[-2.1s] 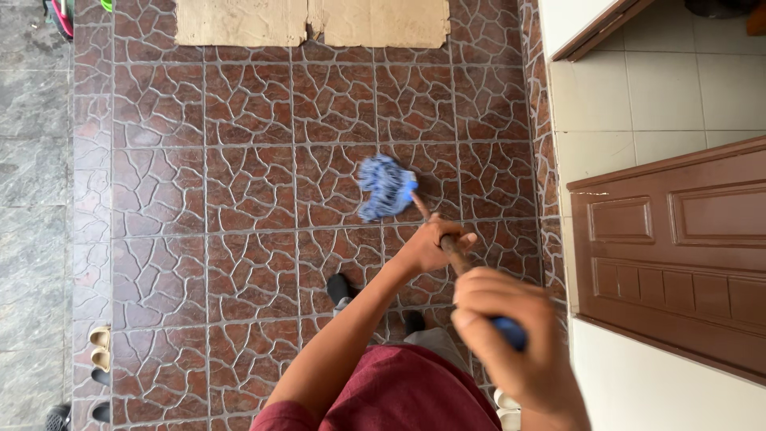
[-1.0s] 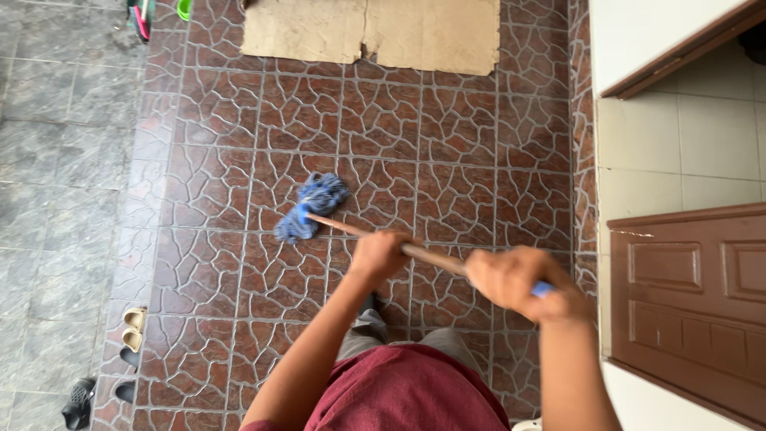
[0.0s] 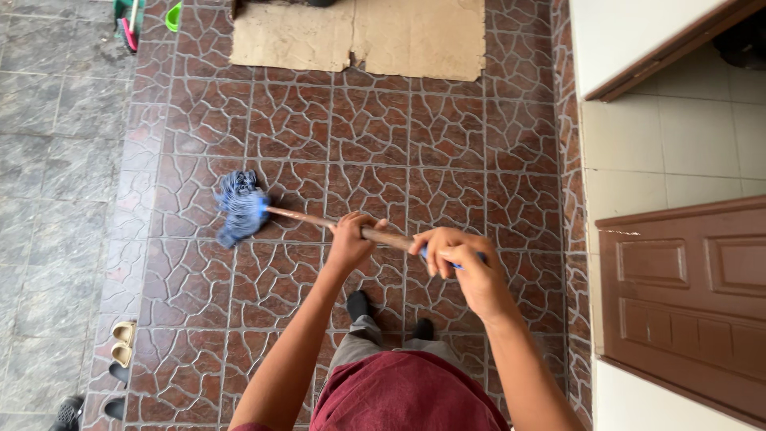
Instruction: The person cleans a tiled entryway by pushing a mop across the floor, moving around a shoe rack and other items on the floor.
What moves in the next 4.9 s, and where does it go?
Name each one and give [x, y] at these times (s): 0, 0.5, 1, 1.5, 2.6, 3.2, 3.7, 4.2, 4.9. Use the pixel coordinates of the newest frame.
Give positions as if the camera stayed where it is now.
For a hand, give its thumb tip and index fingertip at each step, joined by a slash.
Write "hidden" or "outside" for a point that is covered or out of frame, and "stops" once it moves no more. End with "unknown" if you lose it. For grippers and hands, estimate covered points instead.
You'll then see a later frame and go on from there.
blue string mop with wooden handle: [326, 223] [475, 249] [561, 280] [558, 309] [308, 274] [355, 289] [515, 331] [566, 344] [471, 347]
left hand: [387, 222]/[375, 232] [519, 268]/[502, 275] [579, 306]/[554, 311] [604, 339]/[590, 329] [354, 270]/[348, 266] [419, 277]/[404, 281] [559, 332]/[540, 332] [592, 351]/[579, 348] [520, 349]/[511, 342]
right hand: [448, 250]/[448, 277] [585, 342]/[583, 365] [595, 405]/[626, 419] outside [423, 314]/[422, 329] [500, 336]/[502, 367] outside outside outside

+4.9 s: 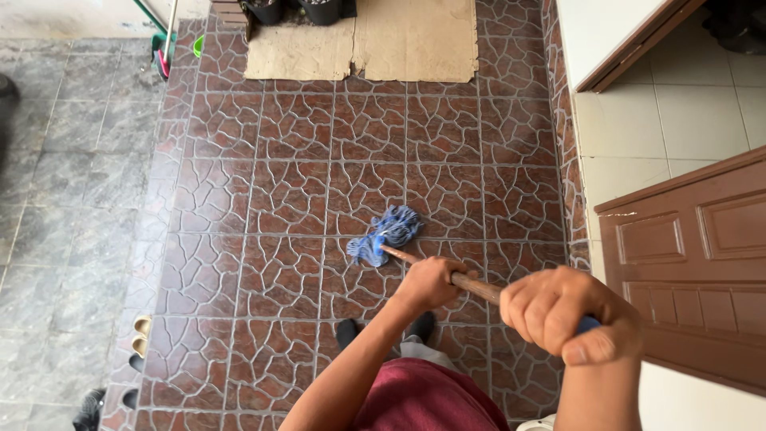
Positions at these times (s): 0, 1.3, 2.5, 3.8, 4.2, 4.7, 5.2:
blue string mop with wooden handle: [410, 259] [309, 246] [454, 259] [229, 259] [254, 262] [368, 286] [504, 309]
left hand: [472, 280]/[467, 277] [368, 244]/[361, 252] [511, 297]/[497, 300] [288, 257]/[280, 262] [328, 258]/[323, 264] [439, 291]/[436, 297] [539, 326]/[513, 338]
right hand: [577, 359]/[574, 355] [403, 258]/[405, 284] [533, 402]/[553, 392] [294, 286]/[292, 310] [337, 280]/[338, 314] [437, 371]/[456, 399] [481, 407]/[505, 422]

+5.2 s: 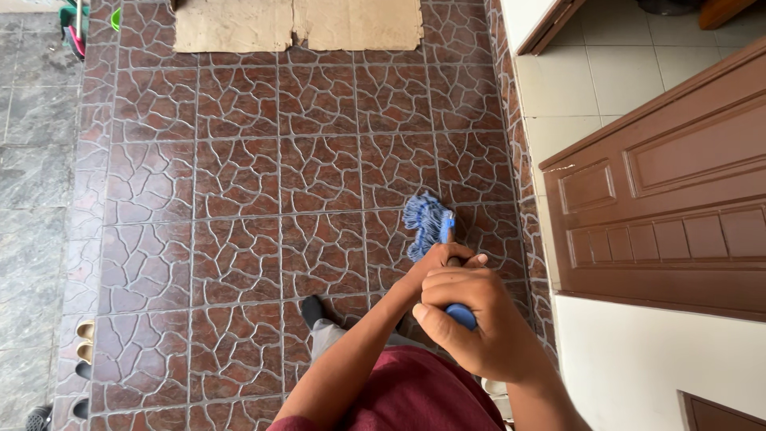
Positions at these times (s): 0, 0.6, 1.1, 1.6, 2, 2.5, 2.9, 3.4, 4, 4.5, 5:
blue string mop with wooden handle: [448, 238] [418, 256] [307, 251] [205, 234] [201, 233] [318, 222] [439, 227] [483, 250] [374, 271] [243, 272] [172, 268]
left hand: [484, 258]/[463, 275] [491, 282]/[484, 278] [384, 270]/[387, 257] [278, 242]/[279, 240] [272, 230]/[265, 233] [387, 231]/[379, 231] [486, 255]/[479, 261] [530, 278]/[510, 287] [446, 301]/[453, 296] [330, 283]/[331, 277] [248, 267]/[244, 269]
right hand: [422, 313]/[446, 325] [595, 383]/[586, 373] [462, 320]/[468, 321] [285, 255]/[289, 270] [284, 251]/[285, 271] [415, 265]/[422, 285] [463, 319]/[474, 330] [545, 371]/[562, 363] [571, 420]/[564, 403] [366, 352]/[380, 350] [253, 302]/[236, 317]

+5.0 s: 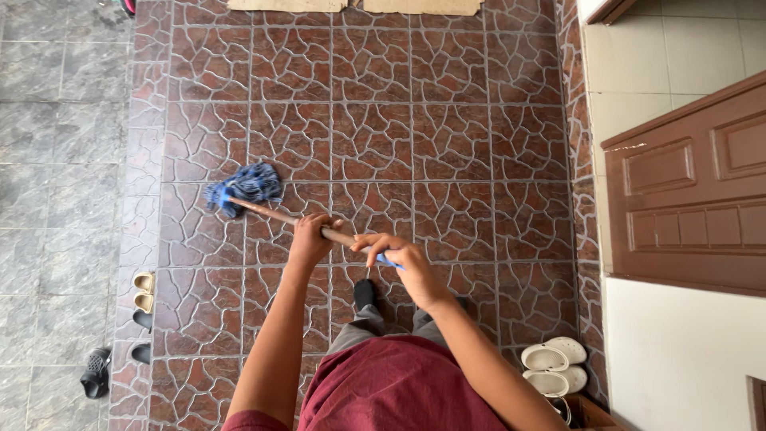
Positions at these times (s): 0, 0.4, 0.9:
blue string mop with wooden handle: [288, 219] [337, 220] [484, 225]
left hand: [341, 226]/[336, 227] [393, 221]/[384, 223] [534, 234]/[520, 238]
right hand: [389, 253]/[372, 266] [465, 239]/[458, 272] [668, 283]/[667, 320]

